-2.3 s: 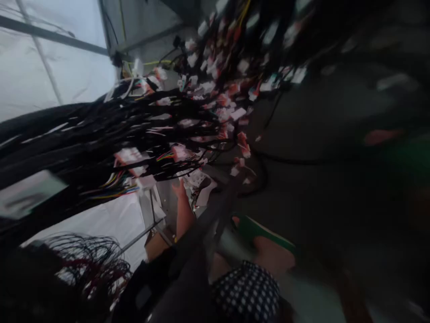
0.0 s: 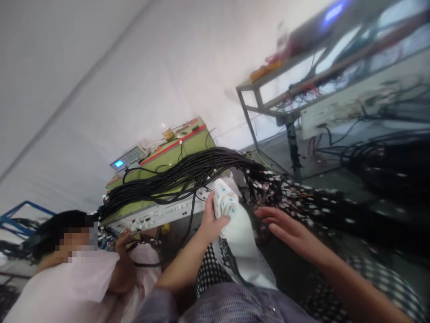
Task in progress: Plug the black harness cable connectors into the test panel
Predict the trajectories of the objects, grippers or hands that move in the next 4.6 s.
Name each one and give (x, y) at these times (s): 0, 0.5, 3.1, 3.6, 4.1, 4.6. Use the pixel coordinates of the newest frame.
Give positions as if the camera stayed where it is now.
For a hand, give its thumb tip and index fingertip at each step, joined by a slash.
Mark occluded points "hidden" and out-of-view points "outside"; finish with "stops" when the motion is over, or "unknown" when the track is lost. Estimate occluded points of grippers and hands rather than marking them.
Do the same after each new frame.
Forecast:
white label strip with blue dots: (234, 220) (233, 208) (168, 167) (222, 200) (244, 206) (247, 224)
left hand: (227, 217)/(214, 191) (230, 199)/(220, 187) (161, 161)/(165, 157) (223, 188)/(228, 187) (214, 207)/(228, 213) (237, 249)/(238, 242)
right hand: (267, 226)/(258, 211) (240, 196)/(242, 193) (278, 208)/(267, 195) (220, 198)/(224, 190) (241, 202)/(246, 195) (245, 215)/(250, 208)

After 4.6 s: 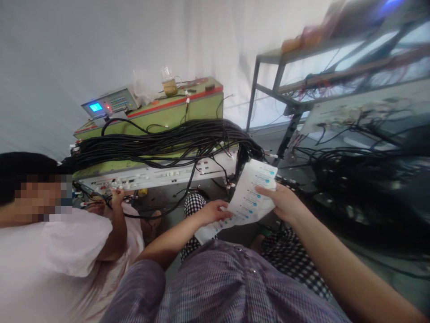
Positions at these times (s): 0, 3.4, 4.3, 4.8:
white label strip with blue dots: (250, 197) (236, 209) (212, 211) (248, 223)
left hand: (236, 217)/(232, 211) (208, 205)/(207, 203) (225, 237)/(233, 244) (237, 224)/(246, 216)
right hand: (254, 189)/(255, 184) (257, 217)/(250, 217) (245, 221)/(236, 215) (263, 228)/(258, 230)

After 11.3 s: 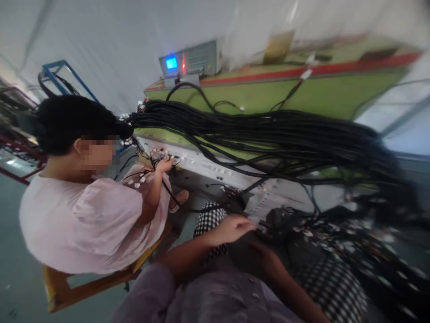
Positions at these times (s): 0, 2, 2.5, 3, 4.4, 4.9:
black harness cable with white connectors: (232, 196) hidden (223, 254) hidden (215, 230) (212, 229)
right hand: (252, 241)/(246, 237) (409, 162)/(406, 140) (319, 267)/(315, 264) unknown

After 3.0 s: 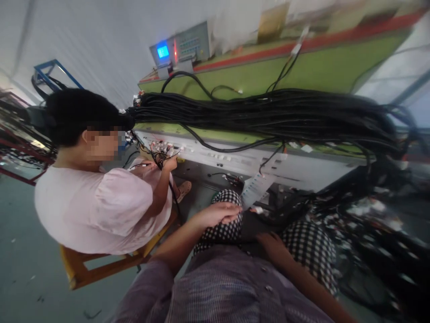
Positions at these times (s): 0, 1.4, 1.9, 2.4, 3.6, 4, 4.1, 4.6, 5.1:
black harness cable with white connectors: hidden (217, 216) (214, 216) (218, 214) (232, 232) (232, 240) (230, 235) (228, 235) (227, 227)
left hand: (239, 209)/(239, 215) (194, 154)/(197, 160) unknown

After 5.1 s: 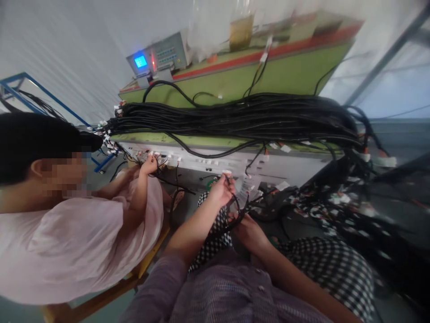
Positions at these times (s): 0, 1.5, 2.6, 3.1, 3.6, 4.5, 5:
black harness cable with white connectors: (222, 233) (227, 226) (231, 223) (231, 221) (235, 227) (215, 225) (219, 230)
left hand: (225, 173)/(230, 177) (236, 166)/(240, 173) (236, 167)/(241, 172) (188, 161)/(192, 159) (281, 189)/(278, 176) (208, 166)/(207, 175) (216, 168)/(217, 176)
right hand: (235, 217)/(235, 212) (242, 210)/(241, 209) (242, 208)/(241, 208) (242, 206)/(240, 207) (241, 210)/(240, 208) (234, 210)/(235, 208) (238, 211)/(239, 209)

